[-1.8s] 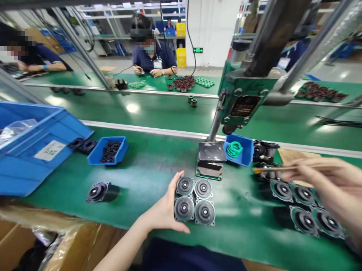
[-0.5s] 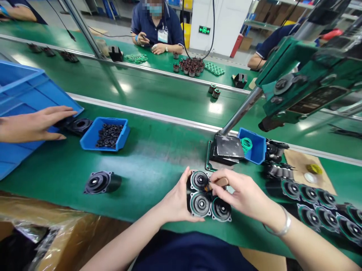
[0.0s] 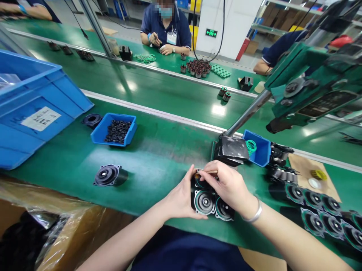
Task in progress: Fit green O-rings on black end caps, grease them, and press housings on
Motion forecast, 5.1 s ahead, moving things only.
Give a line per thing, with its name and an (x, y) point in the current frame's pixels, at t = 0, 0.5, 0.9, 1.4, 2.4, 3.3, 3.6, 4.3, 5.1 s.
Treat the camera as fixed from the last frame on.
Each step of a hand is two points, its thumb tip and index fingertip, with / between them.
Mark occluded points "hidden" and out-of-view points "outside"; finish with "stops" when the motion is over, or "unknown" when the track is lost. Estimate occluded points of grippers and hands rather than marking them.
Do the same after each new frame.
small wooden-handled grease brush: (207, 172) (239, 167) (209, 173) (205, 183) (235, 164) (236, 187) (234, 185) (216, 182) (221, 213)
left hand: (205, 220)/(190, 166) (205, 220)/(192, 166) (205, 221)/(190, 166) (206, 221)/(193, 166) (205, 215)/(196, 167) stops
right hand: (202, 174)/(203, 176) (238, 168)/(240, 167) (206, 177)/(206, 177) (213, 191)/(210, 190) (233, 166)/(233, 165) (225, 186)/(235, 187) (226, 185)/(234, 187) (216, 186)/(216, 185) (214, 217)/(221, 215)

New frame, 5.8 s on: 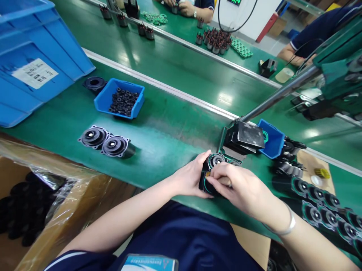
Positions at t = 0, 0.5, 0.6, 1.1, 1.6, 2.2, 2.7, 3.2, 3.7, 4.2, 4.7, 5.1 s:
small wooden-handled grease brush: (218, 178) (218, 197) (235, 193) (250, 179) (312, 168) (348, 175) (345, 174) outside (262, 174) (251, 171) (268, 189) (263, 209)
bunch of four black housings with green O-rings: (218, 174) (222, 176) (222, 176) (224, 176) (224, 176) (217, 175) (217, 175) (224, 176) (227, 177) (224, 177) stops
left hand: (212, 200)/(210, 150) (212, 200)/(210, 150) (212, 200)/(209, 149) (214, 201)/(206, 151) (217, 195)/(213, 158) (212, 190)/(205, 155) (211, 189)/(204, 155) (217, 195)/(210, 158) (223, 198)/(224, 174) (225, 197)/(226, 177) (226, 194)/(225, 179) (224, 197)/(225, 180)
right hand: (213, 184)/(216, 182) (239, 222)/(225, 219) (255, 213)/(241, 211) (247, 186)/(244, 182) (320, 168)/(319, 166) outside/(360, 169) (356, 166)/(352, 167) outside (270, 176)/(262, 174) (249, 176)/(243, 173) (263, 189)/(264, 186) (250, 209)/(256, 209)

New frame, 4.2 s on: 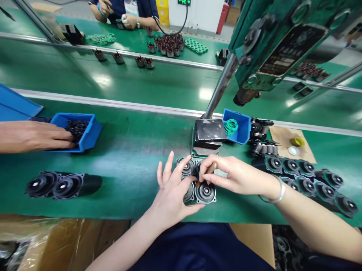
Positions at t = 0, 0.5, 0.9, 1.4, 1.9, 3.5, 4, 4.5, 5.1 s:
small wooden-handled grease brush: (208, 172) (230, 184) (225, 209) (198, 204) (247, 192) (227, 169) (312, 169) (314, 169) (307, 173)
bunch of four black housings with green O-rings: (196, 181) (196, 180) (195, 180) (196, 180) (196, 180) (155, 126) stops
bunch of four black housings with green O-rings: (286, 175) (286, 175) (286, 175) (286, 175) (286, 175) (286, 175) (282, 176) (280, 177) (267, 179)
left hand: (200, 201)/(197, 181) (201, 198)/(197, 183) (200, 201)/(197, 184) (200, 201)/(196, 184) (202, 200)/(197, 183) (179, 171)/(187, 150) (274, 197)/(288, 163) (273, 191)/(288, 163) (262, 195)/(276, 168)
right hand: (205, 178)/(202, 176) (226, 186)/(225, 183) (214, 213)/(217, 212) (209, 233)/(198, 225) (245, 198)/(234, 192) (226, 197)/(221, 186) (319, 174)/(303, 164) (313, 172)/(299, 163) (305, 173)/(290, 165)

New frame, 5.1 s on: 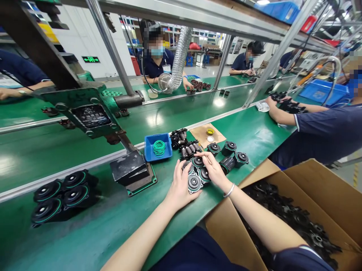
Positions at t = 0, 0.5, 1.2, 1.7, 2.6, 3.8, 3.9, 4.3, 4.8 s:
small wooden-handled grease brush: (206, 157) (162, 192) (115, 196) (105, 201) (99, 226) (96, 238) (95, 238) (108, 227) (123, 243)
bunch of four black housings with green O-rings: (196, 174) (144, 217) (147, 221) (147, 221) (145, 221) (141, 223) (142, 222) stops
left hand: (199, 190)/(192, 164) (148, 241)/(135, 204) (147, 258)/(105, 215) (148, 258)/(102, 217) (149, 257)/(101, 217) (147, 257)/(97, 219) (147, 258)/(97, 218) (148, 257)/(100, 217) (147, 252)/(100, 215)
right hand: (204, 158)/(198, 157) (161, 200)/(153, 193) (116, 194)/(121, 189) (104, 203)/(108, 203) (99, 227)/(97, 227) (96, 246)/(99, 245) (93, 245)/(97, 243) (106, 233)/(109, 231) (117, 255)/(124, 248)

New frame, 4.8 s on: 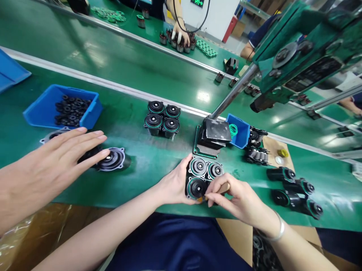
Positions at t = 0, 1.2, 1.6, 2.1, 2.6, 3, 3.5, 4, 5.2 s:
small wooden-handled grease brush: (214, 192) (256, 179) (237, 160) (231, 151) (237, 175) (231, 170) (243, 182) (247, 186) (284, 180)
bunch of four black housings with green O-rings: (204, 179) (206, 182) (215, 183) (214, 180) stops
left hand: (199, 204)/(192, 153) (197, 206)/(192, 155) (209, 210)/(220, 155) (212, 201)/(221, 153) (211, 198)/(223, 155) (212, 200)/(222, 153) (213, 200)/(224, 157) (223, 186)/(235, 159) (219, 174)/(243, 158)
right hand: (209, 197)/(213, 196) (253, 183)/(256, 182) (234, 163)/(232, 159) (228, 157)/(228, 154) (231, 177)/(233, 176) (226, 174)/(229, 174) (240, 186)/(239, 187) (244, 189)/(239, 190) (280, 182)/(278, 177)

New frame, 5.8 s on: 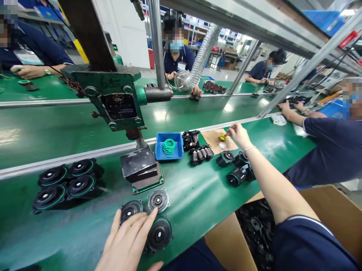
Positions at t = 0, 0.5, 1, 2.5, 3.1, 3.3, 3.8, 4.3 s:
small wooden-handled grease brush: (229, 133) (229, 133) (208, 156) (171, 248) (141, 263) (157, 265) (178, 210) (174, 215)
bunch of four black housings with green O-rings: (146, 220) (146, 222) (145, 227) (140, 229) (137, 233) (141, 231) (147, 225) (146, 227)
left hand: (154, 249)/(158, 212) (158, 241)/(156, 212) (161, 249)/(146, 214) (162, 247)/(141, 212) (154, 245)/(138, 214) (161, 248)/(140, 212) (166, 256)/(159, 212) (86, 205)/(65, 166)
right hand: (227, 127)/(228, 128) (229, 131)/(229, 130) (210, 154)/(212, 151) (165, 260)/(166, 258) outside outside (177, 223)/(168, 212) (168, 226)/(163, 212)

